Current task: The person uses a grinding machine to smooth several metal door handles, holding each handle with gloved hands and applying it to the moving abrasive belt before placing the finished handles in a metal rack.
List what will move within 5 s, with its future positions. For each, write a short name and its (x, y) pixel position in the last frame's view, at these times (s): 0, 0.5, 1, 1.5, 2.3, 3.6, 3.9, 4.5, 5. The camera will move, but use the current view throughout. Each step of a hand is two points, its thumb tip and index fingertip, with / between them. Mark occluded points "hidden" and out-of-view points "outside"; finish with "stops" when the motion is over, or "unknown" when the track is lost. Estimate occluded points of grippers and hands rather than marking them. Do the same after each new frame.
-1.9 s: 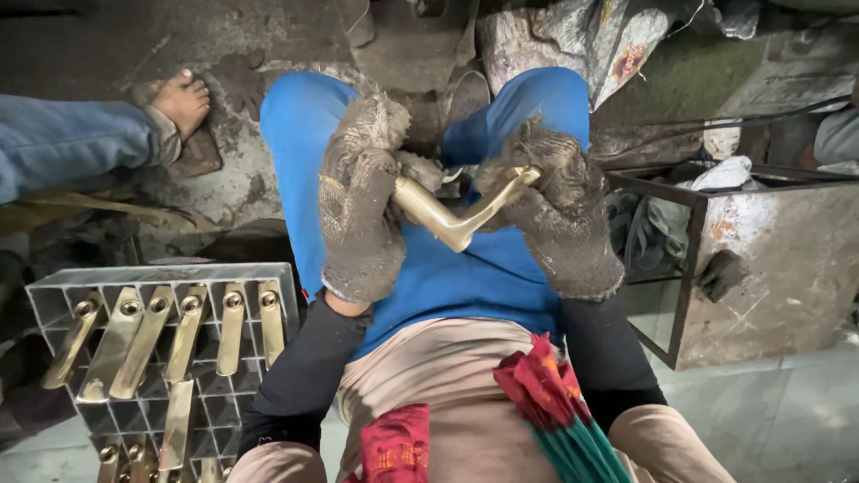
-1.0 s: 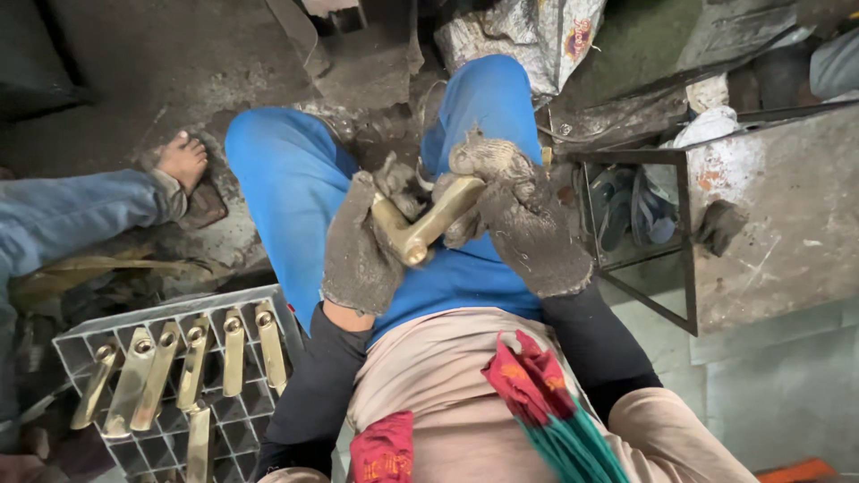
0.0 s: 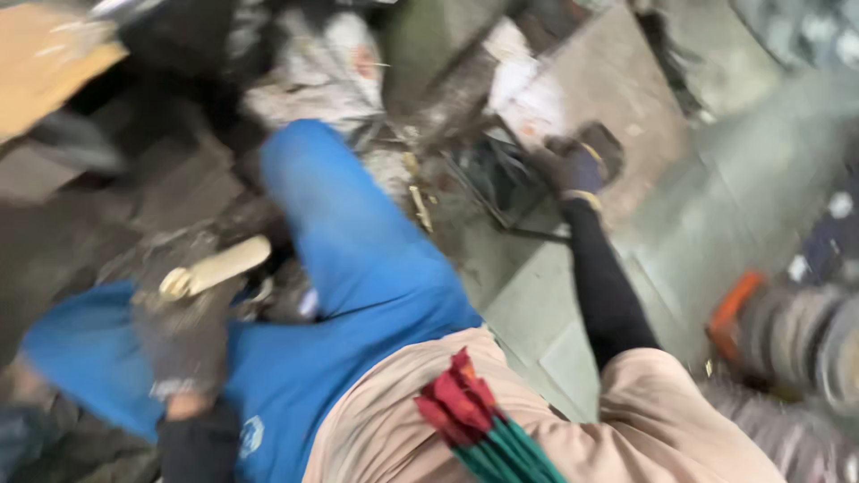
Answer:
brass lever door handle: (215, 268) (220, 176) (196, 168) (247, 255) (207, 249) (209, 183) (209, 185) (229, 182) (213, 265)
small dark polishing rag: (600, 148) (174, 212) (191, 140) (589, 161) (571, 198) stops
left hand: (242, 278)/(220, 263) (222, 200)/(205, 201) (209, 197)/(195, 189) (249, 267)/(217, 239) (214, 252)/(211, 244) (241, 197)/(232, 191) (253, 198)/(241, 195) (235, 190)/(226, 193) (203, 264)/(200, 260)
right hand: (535, 150)/(546, 146) (206, 258)/(191, 252) (217, 193)/(208, 176) (567, 152)/(593, 149) (203, 290)/(193, 278) (208, 203)/(226, 214) (215, 211)/(194, 212) (248, 205)/(225, 201) (223, 318)/(211, 295)

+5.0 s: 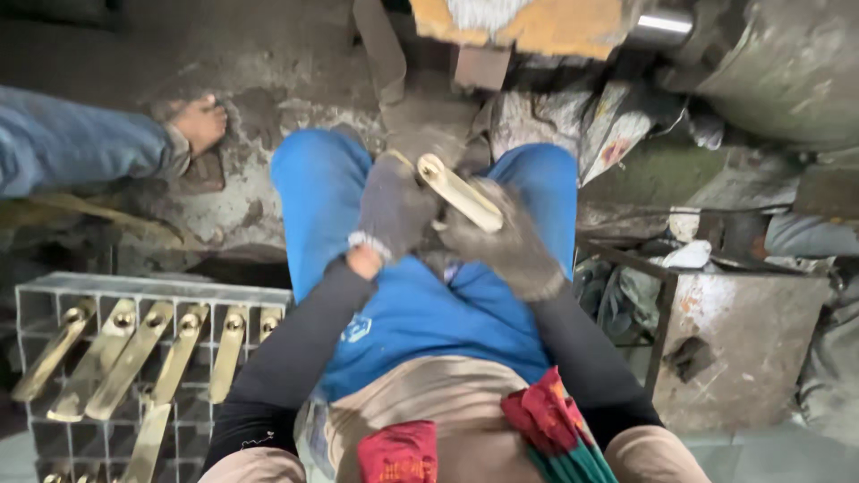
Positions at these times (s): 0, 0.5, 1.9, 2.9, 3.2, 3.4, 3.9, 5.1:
brass lever door handle: (459, 193) (488, 253) (436, 118) (474, 240) (447, 165) (458, 147) (433, 106) (450, 192)
small dark polishing rag: (690, 358) (690, 358) (690, 358) (690, 358) (690, 358) (690, 358) (690, 358) (732, 348)
left hand: (438, 184)/(436, 179) (471, 233)/(486, 194) (433, 128)/(420, 124) (478, 212)/(480, 176) (443, 167)/(445, 162) (450, 159)/(455, 154) (426, 111)/(419, 112) (483, 224)/(507, 229)
right hand: (446, 235)/(457, 214) (471, 309)/(477, 257) (442, 133)/(434, 133) (459, 290)/(466, 262) (446, 189)/(443, 171) (489, 134)/(456, 143) (436, 126)/(430, 128) (700, 322)/(708, 337)

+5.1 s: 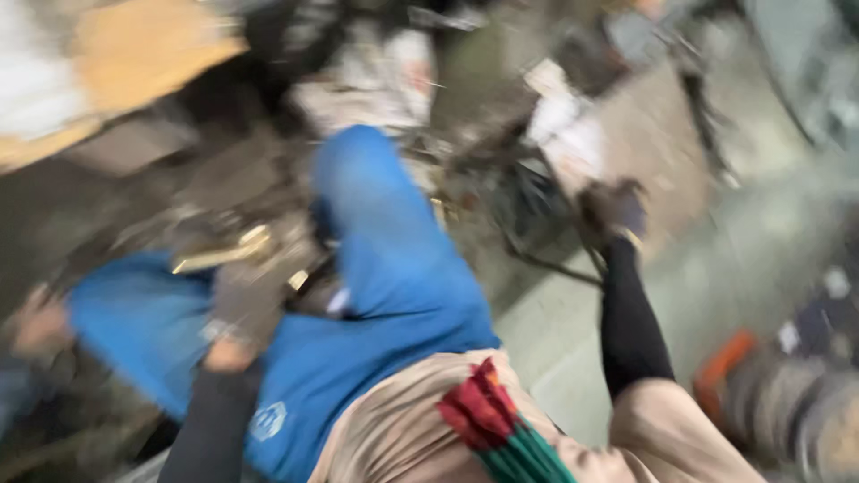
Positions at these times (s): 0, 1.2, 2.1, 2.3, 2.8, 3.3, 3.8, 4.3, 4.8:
brass lever door handle: (225, 255) (240, 238) (301, 251) (263, 206) (228, 217) (253, 166) (260, 176) hidden hidden
small dark polishing rag: (623, 192) (573, 223) stops
left hand: (291, 256)/(316, 245) (315, 232)/(323, 222) (256, 282)/(273, 252) (210, 222)/(248, 212) (177, 204)/(227, 208) (163, 177)/(240, 174) (236, 202)/(244, 191) (263, 219)/(231, 197) (257, 205)/(268, 207)
right hand: (586, 184)/(600, 193) (548, 180)/(551, 164) (318, 244)/(308, 223) (272, 210)/(271, 193) (227, 192)/(230, 167) (276, 180)/(265, 167) (261, 188)/(261, 172) (282, 209)/(277, 191) (293, 206)/(286, 192)

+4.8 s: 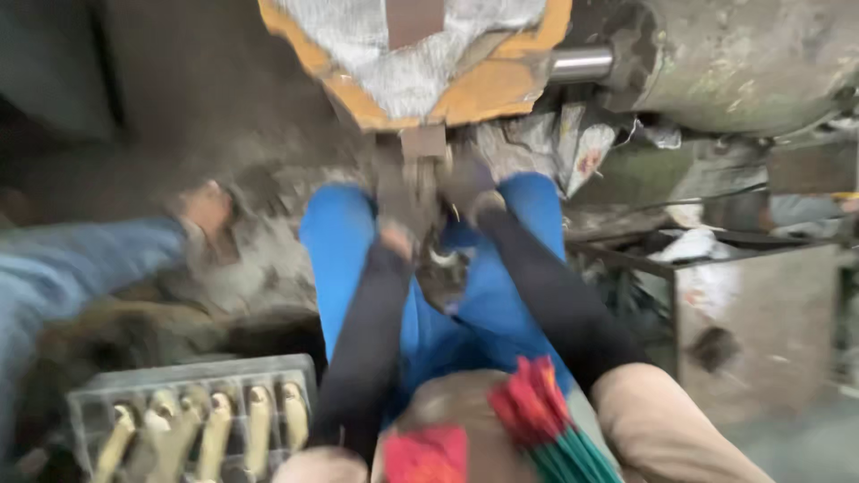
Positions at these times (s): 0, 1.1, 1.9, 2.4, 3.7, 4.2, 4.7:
brass lever door handle: hidden (436, 167) (454, 171) (509, 340) hidden (470, 235) (493, 299)
left hand: (423, 194)/(425, 199) (387, 169)/(408, 178) (390, 149)/(451, 180) (466, 363)/(494, 311) (388, 166)/(411, 173) (431, 230)/(464, 229) (463, 307)/(475, 280)
right hand: (441, 207)/(441, 192) (415, 184)/(424, 169) (461, 177)/(463, 164) (506, 297)/(520, 302) (423, 165)/(427, 145) (467, 225)/(472, 215) (493, 266)/(502, 250)

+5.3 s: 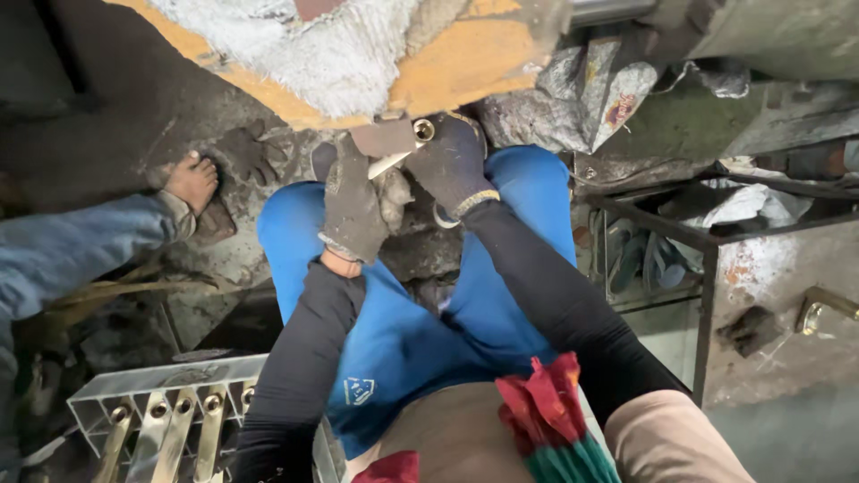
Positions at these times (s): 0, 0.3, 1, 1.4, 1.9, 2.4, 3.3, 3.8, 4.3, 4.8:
brass lever door handle: (396, 156) (418, 140) (501, 326) (520, 308) (440, 217) (421, 149) (458, 290) (504, 306) (425, 189) (423, 190)
small dark polishing rag: (749, 330) (749, 330) (749, 330) (749, 330) (767, 315) (434, 188) (745, 334) (728, 369) stops
left hand: (346, 139)/(395, 154) (380, 140)/(395, 139) (402, 272)/(462, 251) (532, 363)/(544, 333) (468, 265)/(464, 248) (433, 213)/(428, 211) (477, 350)/(477, 297) (480, 373)/(479, 321) (403, 164)/(426, 159) (402, 159)/(416, 150)
right hand: (403, 137)/(417, 131) (407, 133)/(418, 119) (502, 331)/(530, 326) (519, 364)/(543, 340) (747, 301)/(750, 300) (420, 200)/(419, 187) (735, 316)/(754, 323) (465, 347)/(474, 315) (396, 228)/(394, 209) (401, 210)/(395, 198)

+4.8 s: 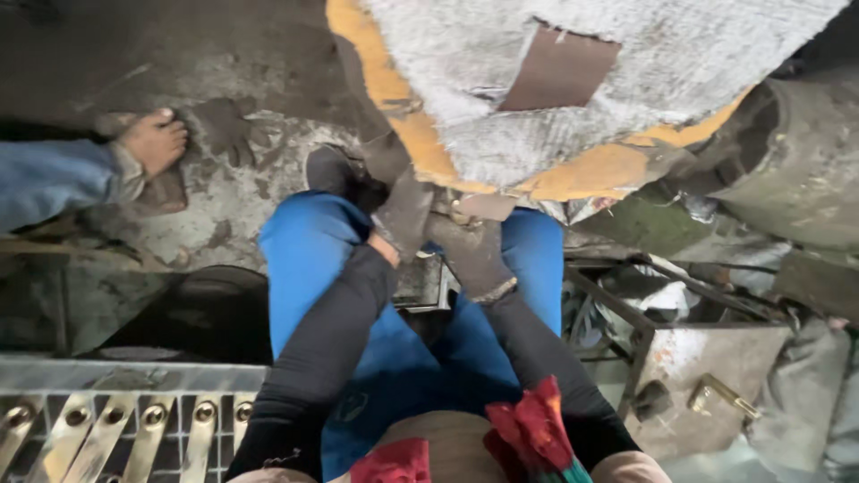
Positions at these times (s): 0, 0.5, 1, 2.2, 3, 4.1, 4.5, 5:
brass lever door handle: (456, 212) (464, 198) (500, 385) (472, 218) (457, 247) (537, 387) (525, 362) (440, 217)
left hand: (437, 173)/(450, 168) (443, 173)/(450, 153) (435, 334)/(458, 309) (444, 184)/(451, 176) (439, 219)/(461, 206) (470, 417)/(484, 379) (464, 375)/(468, 355) (401, 211)/(405, 224)
right hand: (438, 229)/(436, 216) (434, 240)/(429, 230) (451, 408)/(464, 396) (447, 274)/(441, 249) (438, 273)/(444, 251) (508, 415)/(508, 346) (599, 322)/(526, 314) (417, 213)/(424, 189)

